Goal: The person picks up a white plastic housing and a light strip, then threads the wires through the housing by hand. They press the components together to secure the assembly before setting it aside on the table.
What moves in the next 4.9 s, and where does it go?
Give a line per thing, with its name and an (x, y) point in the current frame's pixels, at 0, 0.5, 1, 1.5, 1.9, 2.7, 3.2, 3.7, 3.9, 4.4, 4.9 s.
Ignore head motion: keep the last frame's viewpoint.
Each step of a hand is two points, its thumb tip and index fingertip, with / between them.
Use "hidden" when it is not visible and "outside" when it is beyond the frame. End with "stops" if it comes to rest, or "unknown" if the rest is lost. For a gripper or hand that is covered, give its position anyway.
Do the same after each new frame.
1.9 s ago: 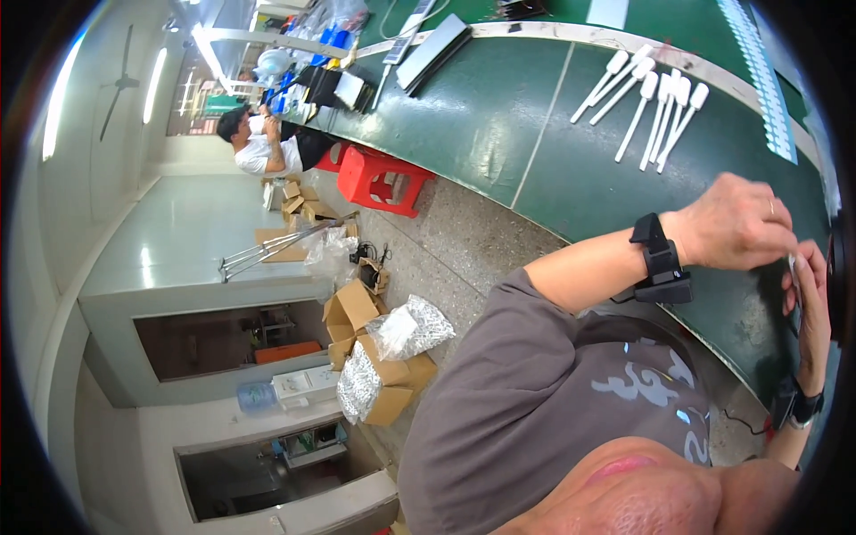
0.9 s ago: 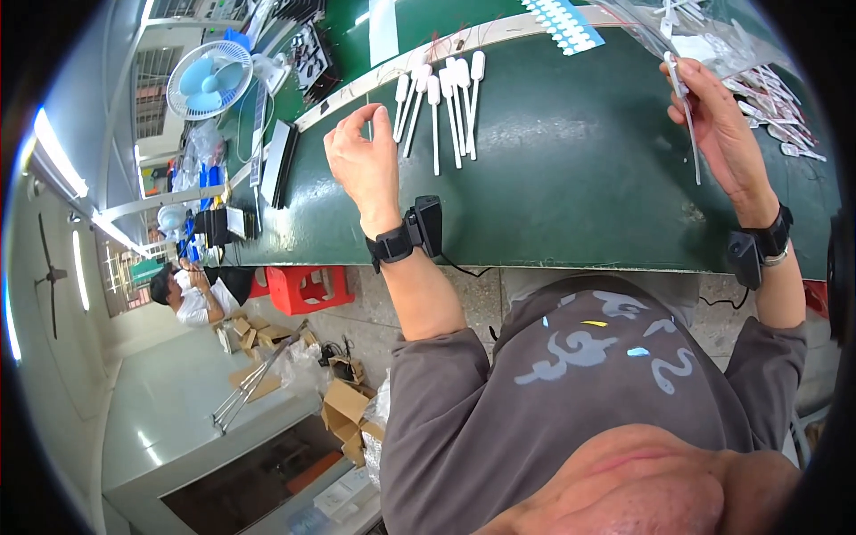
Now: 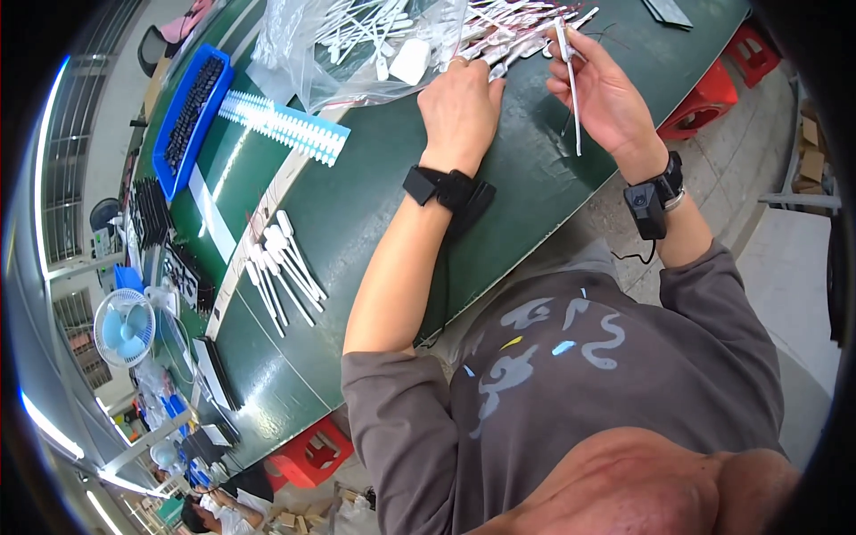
white plastic housing with wired light strip: (571, 80) (451, 103) (438, 75) (452, 50) (455, 59) (424, 144) (426, 154) (415, 178) (416, 174) (408, 125) (401, 95)
white plastic housing cover: hidden hidden hidden hidden hidden (383, 164) (389, 159) (385, 190) (385, 188) (391, 198) (381, 195)
white plastic housing with red wires: (519, 52) (360, 148) (399, 190) (412, 191) stops
white plastic housing with red wires: hidden (380, 116) (374, 140) stops
left hand: (498, 84)/(479, 79) (345, 164)/(336, 149) (362, 180)/(366, 176) (381, 71)/(386, 66) (386, 71)/(398, 59) (411, 141)/(413, 142) (410, 143)/(423, 149) (401, 150)/(417, 161) (400, 147)/(419, 159) (387, 146)/(426, 158) (388, 155)/(406, 147)
right hand: (579, 36)/(546, 33) (436, 53)/(413, 67) (401, 13)/(385, 30) (465, 4)/(447, 17) (436, 8)/(417, 17) (401, 107)/(391, 120) (394, 110)/(392, 127) (399, 110)/(404, 123) (399, 109)/(404, 120) (421, 57)/(421, 71) (437, 29)/(436, 46)

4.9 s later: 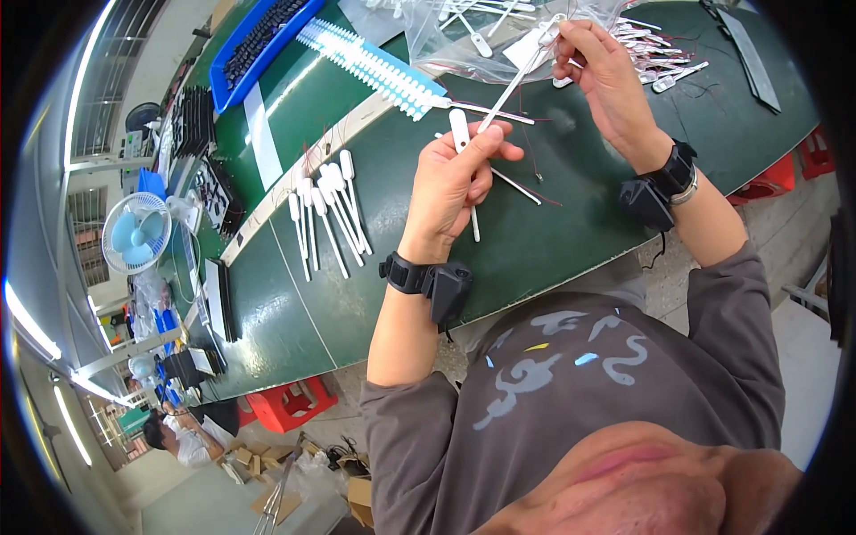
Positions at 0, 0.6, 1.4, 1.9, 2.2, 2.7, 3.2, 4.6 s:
white plastic housing cover: (467, 169) (474, 169) (448, 149) (444, 147) (448, 148) (444, 155) (442, 157) (446, 147)
left hand: (489, 131)/(504, 129) (497, 129)/(509, 125) (477, 121)/(482, 121) (466, 122)/(462, 113) (467, 124)/(461, 111) (463, 125)/(460, 107) (461, 126)/(455, 113) (473, 127)/(473, 115)

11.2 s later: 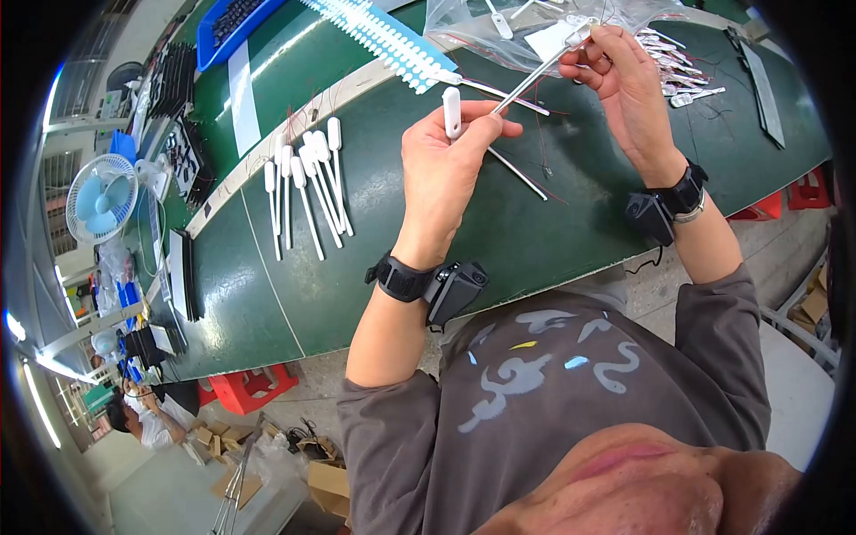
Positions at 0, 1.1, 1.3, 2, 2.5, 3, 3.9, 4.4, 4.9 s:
white plastic housing cover: (453, 128) (456, 127) (457, 126) (460, 129) (473, 133) (471, 133) (472, 132) (460, 149) (464, 146)
left hand: (494, 119)/(502, 112) (494, 118)/(502, 119) (497, 120)/(503, 122) (499, 121)/(505, 124) (510, 124)/(520, 123) (510, 128)/(522, 116) (500, 128)/(512, 123) (495, 127)/(506, 119) (504, 127)/(514, 107)
right hand: (605, 35)/(589, 41) (609, 37)/(594, 43) (607, 36)/(591, 43) (608, 29)/(596, 42) (627, 38)/(612, 44) (615, 25)/(600, 33) unknown

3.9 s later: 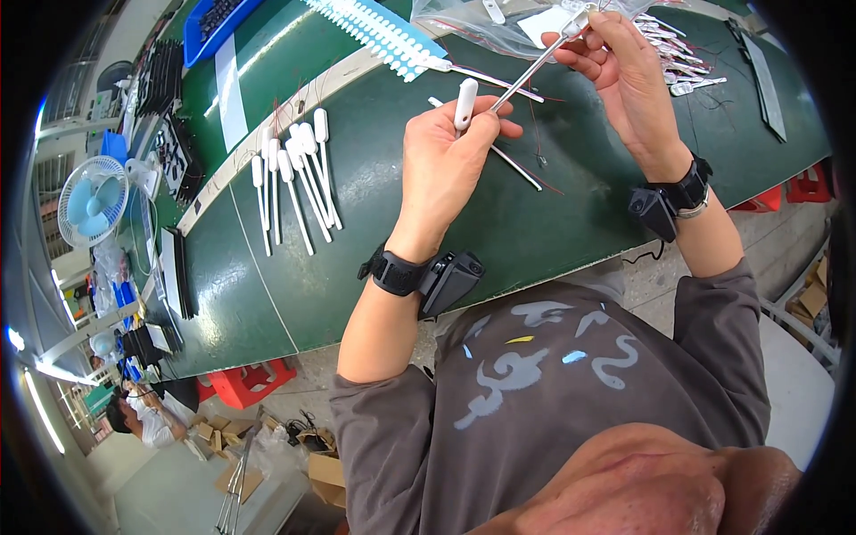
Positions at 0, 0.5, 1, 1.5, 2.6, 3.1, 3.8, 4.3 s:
white plastic housing with wired light strip: (539, 63) (536, 62) (539, 58) (540, 55) (540, 59) (539, 57) (558, 38) (520, 47)
white plastic housing cover: (463, 120) (451, 138) (455, 135) (453, 134) (455, 135) (466, 160) (499, 248) (670, 484)
left hand: (492, 116)/(506, 111) (487, 114)/(499, 106) (497, 114)/(507, 93) (493, 116)/(506, 100) (496, 113)/(505, 103) unknown

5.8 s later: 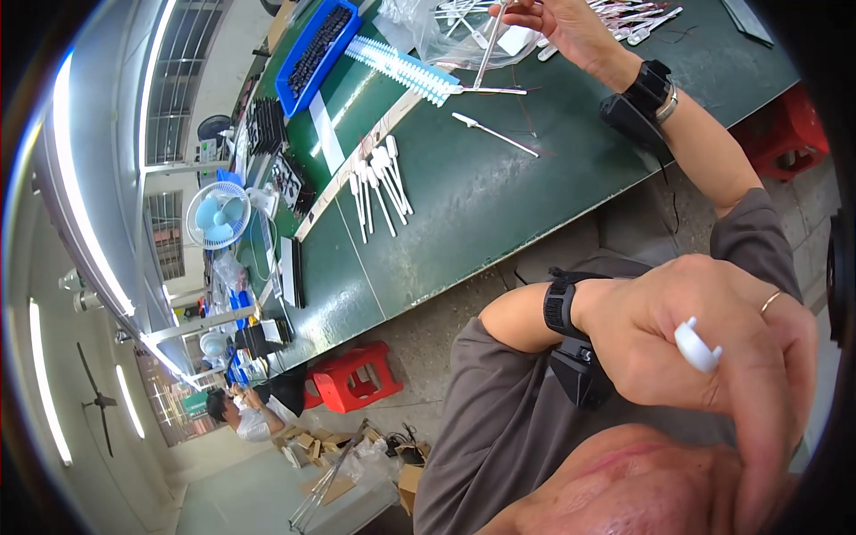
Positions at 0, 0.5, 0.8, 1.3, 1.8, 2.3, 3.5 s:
white plastic housing with wired light strip: (492, 37) (499, 33) (505, 30) (502, 55) (502, 78) (501, 90) (499, 97)
white plastic housing cover: (697, 346) (629, 320) (476, 161) (454, 90) (478, 101) (479, 99) (453, 96)
left hand: (731, 276)/(773, 283) (660, 222)/(726, 224) (527, 131)/(548, 106) (469, 76)/(479, 80) (500, 86)/(512, 86) (499, 92)/(510, 94) (482, 92)/(482, 89)
right hand: outside outside outside (514, 9)/(512, 22) (507, 36)/(508, 52) (508, 43)/(510, 55) (508, 52)/(509, 62)

